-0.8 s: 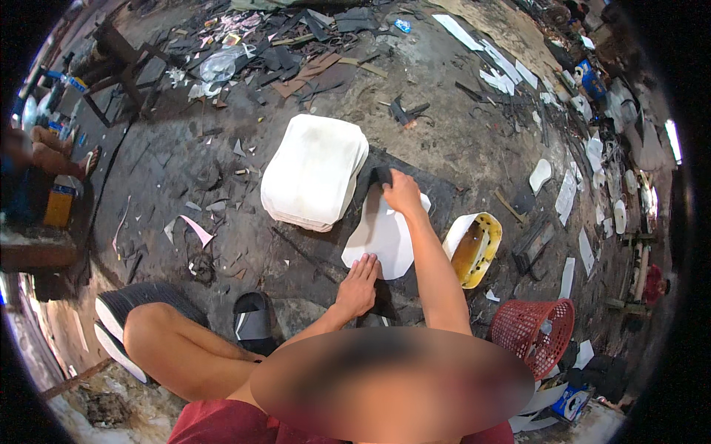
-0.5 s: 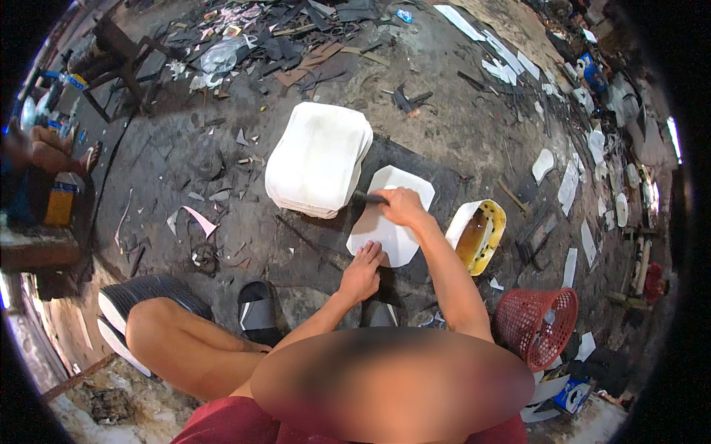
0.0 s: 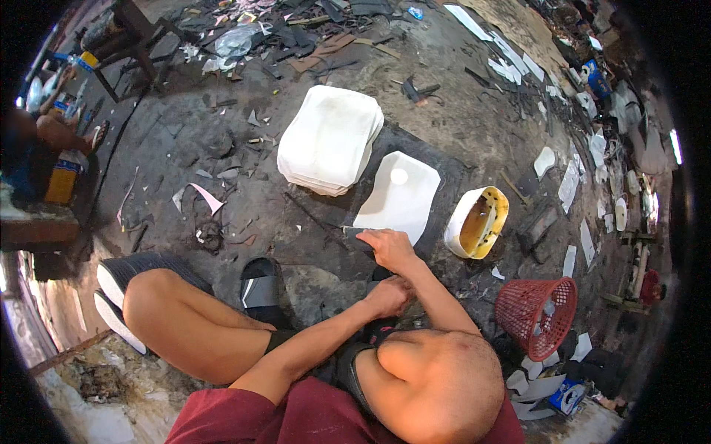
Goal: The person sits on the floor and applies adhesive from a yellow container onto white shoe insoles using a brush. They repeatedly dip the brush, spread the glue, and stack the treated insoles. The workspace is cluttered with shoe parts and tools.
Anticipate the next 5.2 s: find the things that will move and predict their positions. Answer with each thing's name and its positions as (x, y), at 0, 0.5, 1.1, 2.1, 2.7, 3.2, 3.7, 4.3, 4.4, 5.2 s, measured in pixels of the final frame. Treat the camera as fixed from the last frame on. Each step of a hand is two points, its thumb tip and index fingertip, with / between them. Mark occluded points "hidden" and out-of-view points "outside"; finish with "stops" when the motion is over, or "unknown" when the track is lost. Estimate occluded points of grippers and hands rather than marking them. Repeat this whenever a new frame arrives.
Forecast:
white insole sheet: (398, 200) (398, 200) (398, 200) (398, 200) (398, 200) (398, 200) (398, 200) (403, 198) (409, 187) (326, 133)
flat black glue spreader: (359, 236) (432, 154) (405, 159) (415, 185) (410, 221) (394, 179) (376, 258) (482, 210) (490, 214) (490, 256)
left hand: (406, 298)/(412, 292) (391, 264)/(398, 242) (385, 251)/(391, 236) (380, 251)/(390, 234) (353, 239)/(347, 225) (356, 244)/(347, 229) (349, 237)/(345, 227) (381, 216)/(368, 204) (382, 190)/(369, 176) (349, 197)/(345, 182)
right hand: (370, 245)/(357, 233) (432, 161)/(435, 148) (416, 174)/(408, 159) (427, 193)/(421, 182) (418, 232)/(415, 216) (406, 188)/(399, 179) (387, 266)/(379, 252) (480, 213)/(487, 203) (489, 219)/(495, 210) (497, 263)/(503, 263)

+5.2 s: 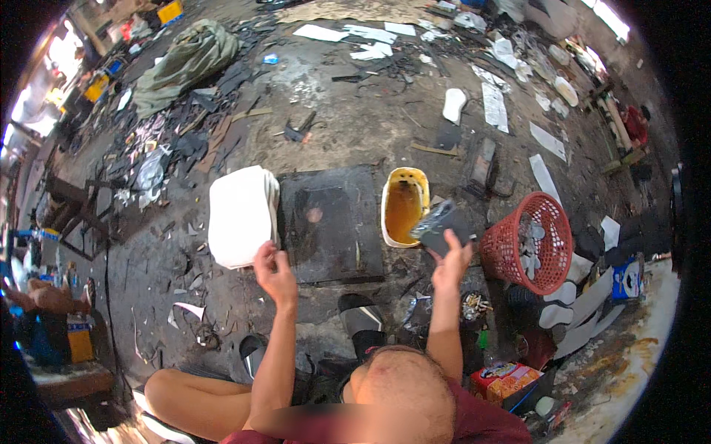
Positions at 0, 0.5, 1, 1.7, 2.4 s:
flat black glue spreader: (442, 228) (418, 239) (442, 200) (462, 145) (462, 145)
yellow glue container: (404, 206) (404, 206) (418, 171) (444, 129) (444, 129)
red plastic basket: (529, 243) (529, 243) (529, 243) (529, 244) (371, 225)
left hand: (279, 256)/(269, 247) (343, 281)/(340, 270) (334, 287)/(329, 275) (333, 274)/(328, 261) (328, 264)/(315, 233)
right hand: (447, 231)/(457, 226) (407, 267)/(413, 261) (398, 201)/(423, 209) (522, 272)/(517, 278) (419, 226)/(414, 216)

